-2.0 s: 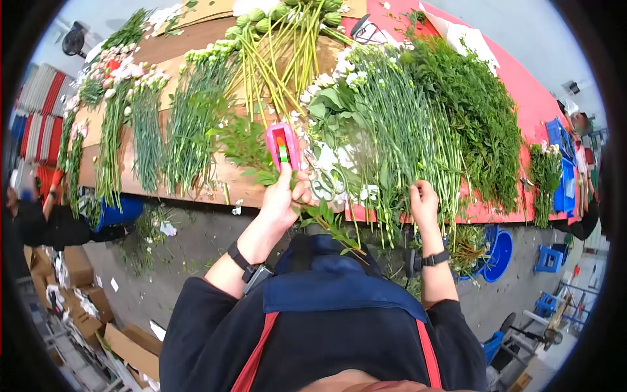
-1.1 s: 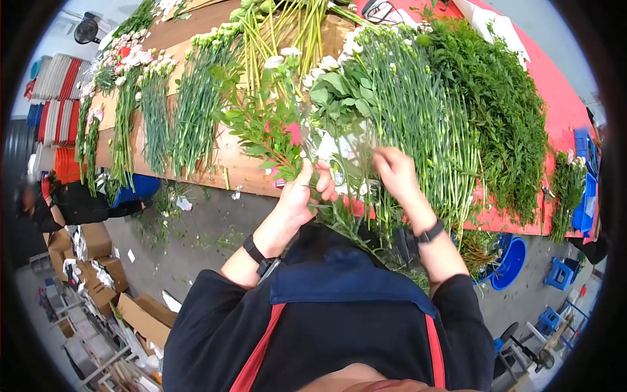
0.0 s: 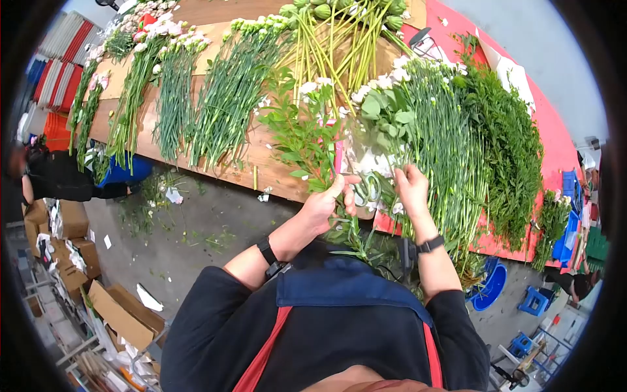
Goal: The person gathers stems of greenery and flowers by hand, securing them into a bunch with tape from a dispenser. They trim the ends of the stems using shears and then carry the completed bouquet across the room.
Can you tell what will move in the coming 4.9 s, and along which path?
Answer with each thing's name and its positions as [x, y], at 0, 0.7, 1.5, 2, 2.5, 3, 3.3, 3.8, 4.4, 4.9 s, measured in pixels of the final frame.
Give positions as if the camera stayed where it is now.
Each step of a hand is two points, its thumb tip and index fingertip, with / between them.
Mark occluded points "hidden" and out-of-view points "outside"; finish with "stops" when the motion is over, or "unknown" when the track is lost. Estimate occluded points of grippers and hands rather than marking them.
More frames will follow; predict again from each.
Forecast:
mixed bouquet of greenery and pale flowers: [313, 152] [365, 140] [404, 175] [427, 162] [428, 168] [162, 244] [130, 238] [140, 148] [147, 99] [149, 99]
pile of dark leafy foliage: [505, 152] [505, 152] [520, 152] [515, 158] stops
green lotus pod stem: hidden hidden hidden hidden hidden hidden hidden hidden [311, 42] [200, 54]
left hand: [338, 175]/[358, 181] [379, 184]/[393, 188] [419, 198]/[422, 204] [439, 191]/[441, 198] [459, 200]/[461, 190] [190, 256]/[206, 246] [153, 243]/[163, 236] [154, 154]/[169, 151] [160, 107]/[171, 109] [161, 108]/[172, 108]
right hand: [397, 172]/[400, 173] [381, 226]/[383, 219] [526, 168]/[534, 173] [480, 150]/[481, 151] [493, 187]/[493, 181] [275, 262]/[279, 250] [213, 283]/[210, 269] [221, 213]/[223, 206] [313, 45]/[320, 46] [211, 72]/[214, 75]

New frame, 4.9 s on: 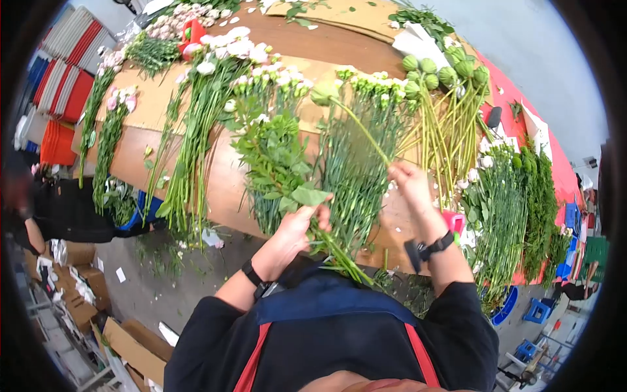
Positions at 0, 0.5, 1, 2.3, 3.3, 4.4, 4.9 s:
mixed bouquet of greenery and pale flowers: [281, 176] [226, 203] [189, 217] [157, 229] [130, 243] [110, 224] [110, 223]
green lotus pod stem: [362, 129] [238, 179] [199, 192] [157, 209] [126, 221] [108, 206] [107, 203]
left hand: [317, 200]/[327, 198] [268, 222]/[274, 225] [229, 229]/[237, 231] [188, 234]/[196, 237] [153, 240]/[161, 240] [126, 224]/[131, 225] [127, 223]/[132, 225]
right hand: [391, 168]/[388, 168] [318, 166]/[325, 167] [296, 194]/[302, 192] [296, 147]/[302, 145] [201, 175]/[206, 174] [212, 153]/[212, 155] [205, 161]/[207, 161]

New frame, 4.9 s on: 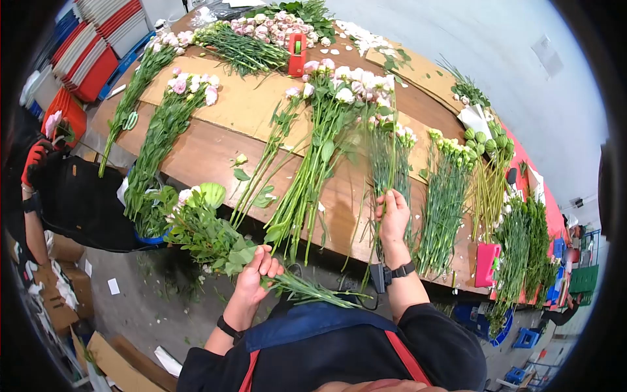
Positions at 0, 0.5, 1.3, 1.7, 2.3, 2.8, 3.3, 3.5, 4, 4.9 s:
mixed bouquet of greenery and pale flowers: [218, 243] [226, 231] [271, 231] [371, 281] [465, 297] [477, 286] [477, 293] [465, 312] [412, 372] [373, 389]
green lotus pod stem: [218, 214] [233, 202] hidden hidden hidden hidden hidden hidden hidden hidden
pale pink lisianthus stem: [392, 162] [357, 167] [289, 225] [382, 275] [470, 295] [479, 282] [481, 286] [470, 305] [447, 345] [436, 370]
left hand: [257, 247]/[268, 251] [269, 240]/[281, 240] [312, 261]/[326, 264] [400, 302]/[403, 302] [465, 341]/[463, 329] [488, 309]/[488, 304] [491, 302]/[489, 299] [480, 313]/[480, 311] [437, 356]/[441, 350] [405, 372]/[410, 366]
right hand: [390, 192]/[386, 191] [370, 217]/[366, 215] [343, 289]/[341, 285] [406, 336]/[408, 331] [463, 339]/[467, 336] [490, 318]/[494, 311] [485, 319]/[482, 314] [486, 321]/[481, 319] [471, 336]/[467, 337] [458, 362]/[458, 358]

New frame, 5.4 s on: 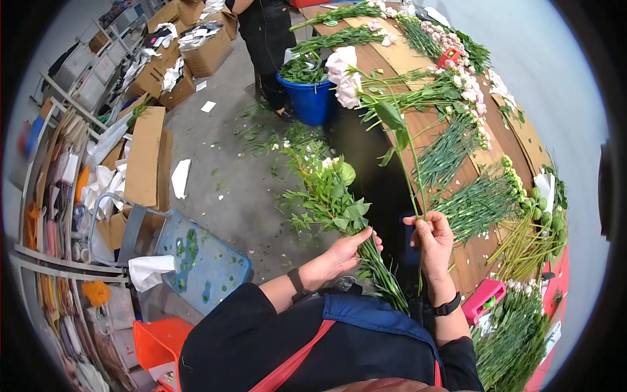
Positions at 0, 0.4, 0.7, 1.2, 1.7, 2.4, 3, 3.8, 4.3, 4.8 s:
mixed bouquet of greenery and pale flowers: [338, 204] [362, 206] [397, 221] [437, 271] [446, 310] [447, 313] [445, 291] [431, 360] [443, 299] [495, 337]
pale pink lisianthus stem: [400, 152] [373, 202] [411, 218] [453, 274] hidden hidden hidden hidden hidden hidden
left hand: [368, 227]/[375, 235] [389, 234]/[399, 240] [419, 259]/[425, 257] [450, 317]/[449, 316] [454, 342]/[460, 337] [465, 345]/[468, 339] [466, 328]/[465, 323] [467, 378]/[451, 375] [467, 350]/[473, 339] outside
right hand: [420, 220]/[423, 218] [408, 263]/[406, 246] [424, 290]/[427, 274] [435, 340]/[444, 336] [466, 353]/[471, 345] [462, 342]/[466, 337] [456, 331]/[453, 331] [459, 365]/[466, 356] [469, 368]/[468, 364] outside

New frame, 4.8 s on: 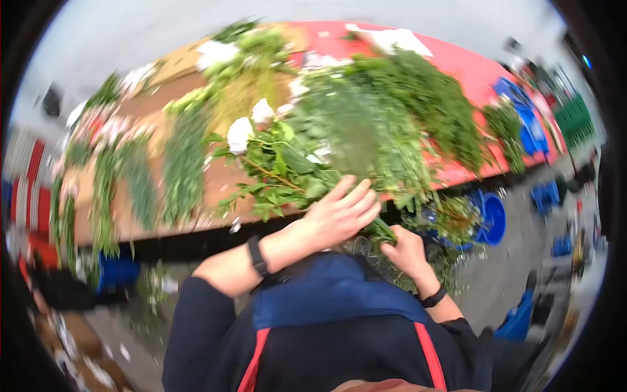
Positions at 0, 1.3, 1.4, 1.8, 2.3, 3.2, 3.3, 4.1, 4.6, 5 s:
mixed bouquet of greenery and pale flowers: [294, 171] [482, 122] stops
bunch of leafy greenery and green buds: hidden hidden [479, 121] [478, 115] [431, 137] [408, 125] [410, 125] [414, 134] [375, 139] [354, 154]
left hand: [360, 220]/[369, 210] [408, 171]/[410, 158] [412, 168]/[415, 156] [435, 159]/[434, 154] [435, 153]/[427, 152] [428, 146]/[426, 148] [429, 145]/[428, 148] [432, 162]/[434, 164] [391, 143]/[399, 150] [381, 163]/[386, 167]
right hand: [387, 242]/[390, 233] [479, 137]/[480, 136] [483, 131]/[483, 132] [485, 139]/[484, 143] [459, 194]/[458, 192] [446, 121]/[446, 121] [450, 128]/[450, 128] [439, 190]/[438, 191] [437, 175]/[435, 178] [398, 113]/[398, 114]

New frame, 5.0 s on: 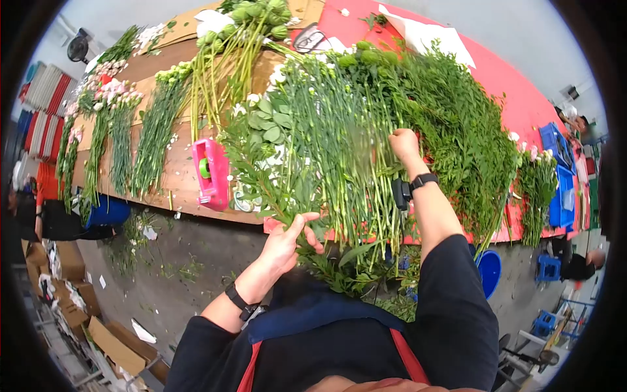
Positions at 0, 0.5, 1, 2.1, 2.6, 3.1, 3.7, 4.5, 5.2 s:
bunch of leafy greenery and green buds: [269, 191] [236, 207] [148, 219] [179, 157] [166, 146] [157, 149] [143, 156] [151, 149] [158, 140]
bunch of white roses with broad leaves: [266, 122] [266, 122] [266, 122] [266, 122] [266, 122] [268, 123] [287, 120] [297, 102] [345, 53]
left hand: [300, 215]/[316, 216] [253, 217]/[270, 206] [169, 233]/[181, 232] [194, 169]/[207, 171] [180, 154]/[191, 155] [170, 157]/[177, 165] [155, 163]/[161, 169] [164, 157]/[171, 163] [172, 151]/[182, 158]
right hand: [391, 134]/[394, 134] [284, 245]/[284, 234] [304, 162]/[310, 161] [284, 199]/[285, 192] [259, 166]/[266, 166] [263, 166]/[268, 167] [296, 152]/[306, 139] [301, 146]/[305, 123] [300, 92]/[304, 92]

